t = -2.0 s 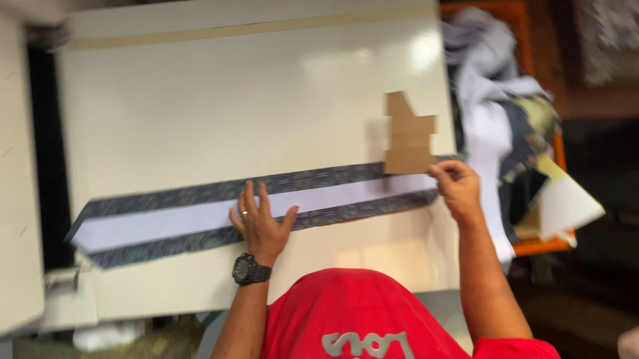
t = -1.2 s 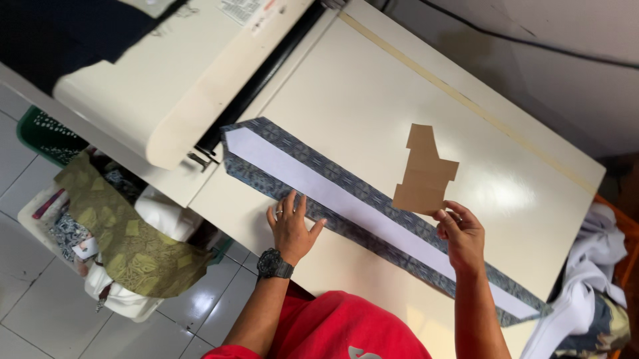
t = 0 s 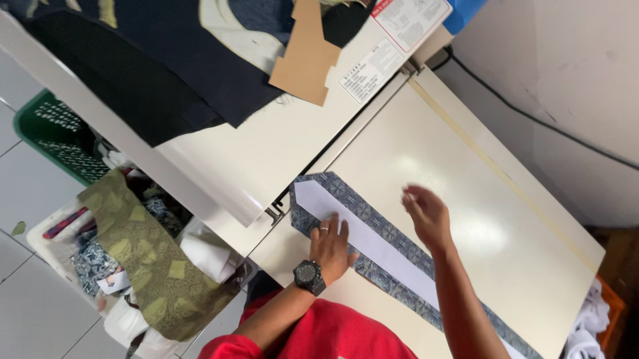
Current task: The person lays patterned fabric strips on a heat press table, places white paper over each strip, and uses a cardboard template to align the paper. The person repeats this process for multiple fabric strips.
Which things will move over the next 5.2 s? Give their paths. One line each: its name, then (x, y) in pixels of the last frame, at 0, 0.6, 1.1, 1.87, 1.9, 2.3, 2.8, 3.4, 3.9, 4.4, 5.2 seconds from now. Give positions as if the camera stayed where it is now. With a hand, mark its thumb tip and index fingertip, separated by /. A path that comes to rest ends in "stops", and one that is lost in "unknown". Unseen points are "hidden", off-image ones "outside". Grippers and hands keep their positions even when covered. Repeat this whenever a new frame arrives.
blue patterned fabric strip: (409, 247) (418, 226) (425, 229) (394, 229) stops
white paper strip: (397, 264) (409, 242) (415, 244) (389, 230) stops
olive green patterned fabric strip: (148, 259) (148, 259) (148, 259) (148, 259) (148, 259) (169, 275) (169, 272) (169, 282) (85, 326) (364, 298) outside
left hand: (353, 254)/(343, 220) (364, 226)/(350, 191) (363, 212)/(347, 180) (222, 280)/(213, 281) (199, 286)/(192, 291) (188, 336)/(175, 346) (191, 342)/(185, 343) (220, 349)/(216, 357) outside outside outside
right hand: (405, 198)/(407, 188) (479, 297)/(492, 293) (479, 296)/(491, 292) (447, 230)/(454, 219) (441, 226)/(447, 213) (372, 229)/(376, 217) (324, 158)/(326, 157) (342, 224)/(342, 224) (371, 292)/(370, 283) (384, 325)/(386, 316) outside

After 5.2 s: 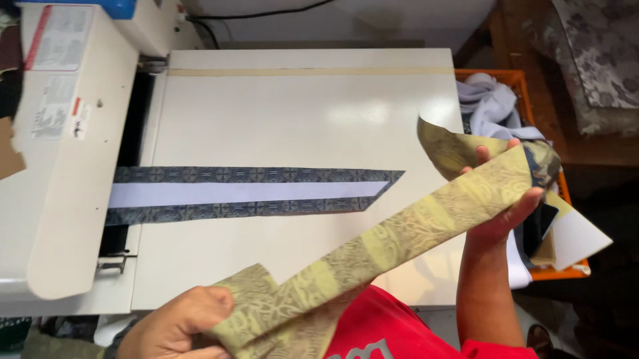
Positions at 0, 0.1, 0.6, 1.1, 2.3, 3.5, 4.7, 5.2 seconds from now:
olive green patterned fabric strip: (379, 249) (365, 233) (339, 212) (330, 225) (293, 231) (313, 173) stops
white paper strip: hidden hidden hidden hidden (484, 195) (457, 192) (397, 222) (351, 219)
left hand: (227, 356)/(241, 349) (212, 322)/(220, 313) (221, 232)/(213, 235) (187, 249)/(169, 239) (197, 234)/(166, 236) (423, 228)/(404, 155) (264, 271)/(259, 265) (171, 243)/(169, 239)
right hand: (541, 195)/(508, 144) (551, 182)/(521, 151) (477, 208)/(493, 191) (470, 202)/(482, 191) (488, 222)/(503, 222) (478, 196)/(483, 172) (540, 191)/(538, 181) (487, 192)/(481, 192)

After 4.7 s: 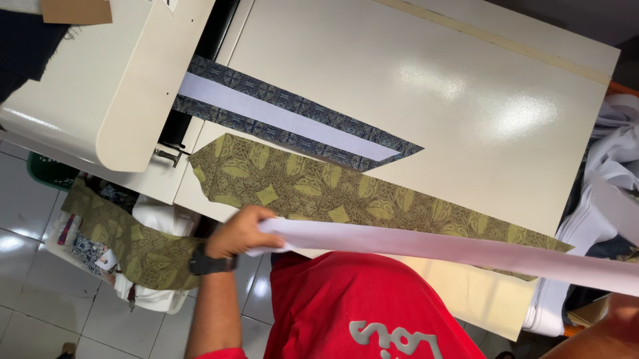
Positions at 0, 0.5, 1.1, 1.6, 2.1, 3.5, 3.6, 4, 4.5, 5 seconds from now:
white paper strip: (439, 246) (391, 216) (376, 217) (374, 215) (372, 215) (355, 193) (355, 192) (350, 192) (350, 192) (389, 218)
left hand: (283, 245)/(280, 234) (209, 172)/(207, 167) (209, 174)/(203, 178) (212, 175)/(203, 181) (265, 186)/(235, 172) (267, 171)/(239, 158) (267, 170)/(238, 156) (260, 172)/(227, 159) (263, 176)/(228, 162) (235, 185)/(200, 165)
right hand: outside (565, 246)/(557, 242) (520, 248)/(520, 248) (525, 244)/(524, 247) (525, 245)/(523, 247) (555, 237)/(557, 238) (555, 237)/(557, 239) (563, 241)/(566, 249) (521, 234)/(518, 231) outside/(298, 355)

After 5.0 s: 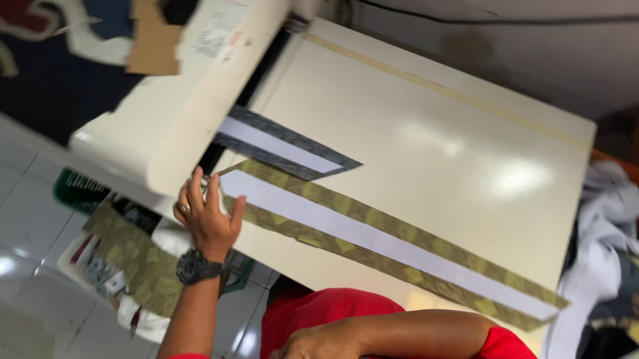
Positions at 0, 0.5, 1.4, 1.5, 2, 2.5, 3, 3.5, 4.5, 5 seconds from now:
brown cardboard template: (154, 42) (141, 68) (245, 192) (267, 212) (275, 228) (275, 223) (267, 222) (262, 220) (265, 220) (255, 216)
white paper strip: (379, 241) (379, 241) (379, 241) (379, 241) (361, 247) (352, 244) (341, 241) (328, 238) (298, 227) (298, 227)
left hand: (244, 196)/(216, 175) (146, 98)/(117, 93) (230, 221)/(230, 221) (251, 233)/(251, 234) (240, 222)/(233, 220) (239, 223)/(234, 216) (241, 226)/(236, 215) (236, 223)/(233, 217) (239, 227)/(233, 219) (231, 226)/(230, 220)
right hand: outside (244, 355)/(249, 343) (265, 241)/(269, 229) (288, 232)/(288, 231) (293, 237)/(295, 242) (289, 232)/(305, 219) (284, 235)/(292, 212) (276, 234)/(289, 213) (280, 233)/(289, 209) (268, 219)/(265, 204)

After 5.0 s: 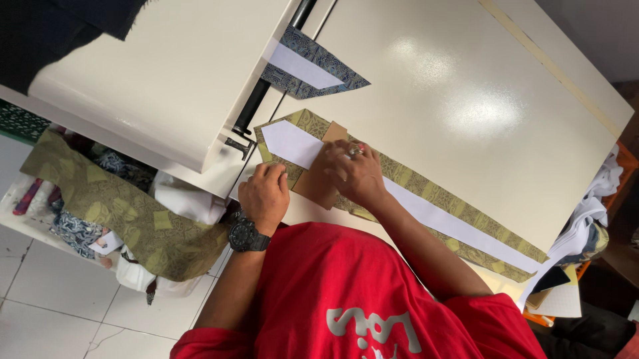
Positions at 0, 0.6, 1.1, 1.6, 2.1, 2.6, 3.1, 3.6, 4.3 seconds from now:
left hand: (285, 175)/(283, 168) (289, 178)/(284, 167) (290, 181)/(284, 166) (301, 189)/(291, 174) (301, 188)/(293, 176) stops
right hand: (329, 172)/(328, 154) (323, 204)/(333, 146) (326, 206)/(330, 147) (326, 207)/(328, 148) (326, 208)/(328, 151) (328, 173)/(336, 142) (329, 173)/(336, 142) (329, 174)/(337, 144) (322, 171)/(315, 160)

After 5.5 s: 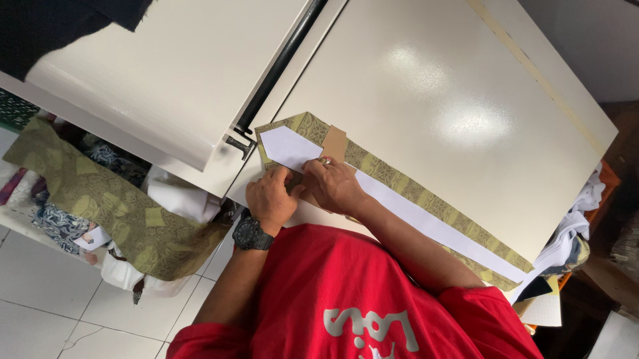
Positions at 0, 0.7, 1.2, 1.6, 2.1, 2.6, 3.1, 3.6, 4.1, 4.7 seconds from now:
brown cardboard template: (329, 168) (323, 174) (323, 176) (323, 176) (323, 174) (323, 174) (321, 175) (323, 175) (323, 177) (457, 272)
left hand: (301, 187)/(289, 177) (299, 188)/(287, 180) (299, 188)/(287, 180) (298, 188)/(289, 180) (297, 187)/(286, 179) (297, 187)/(286, 180) (297, 187)/(287, 186) (296, 183)/(287, 183) (295, 183)/(288, 183) (341, 197)/(324, 166)
right hand: (309, 184)/(309, 171) (331, 169)/(327, 156) (331, 169)/(330, 145) (319, 176)/(310, 164) (339, 161)/(329, 144) (340, 162)/(330, 147) (340, 161)/(331, 146) (334, 162)/(337, 138) (338, 146)/(343, 138) (470, 238)/(472, 226)

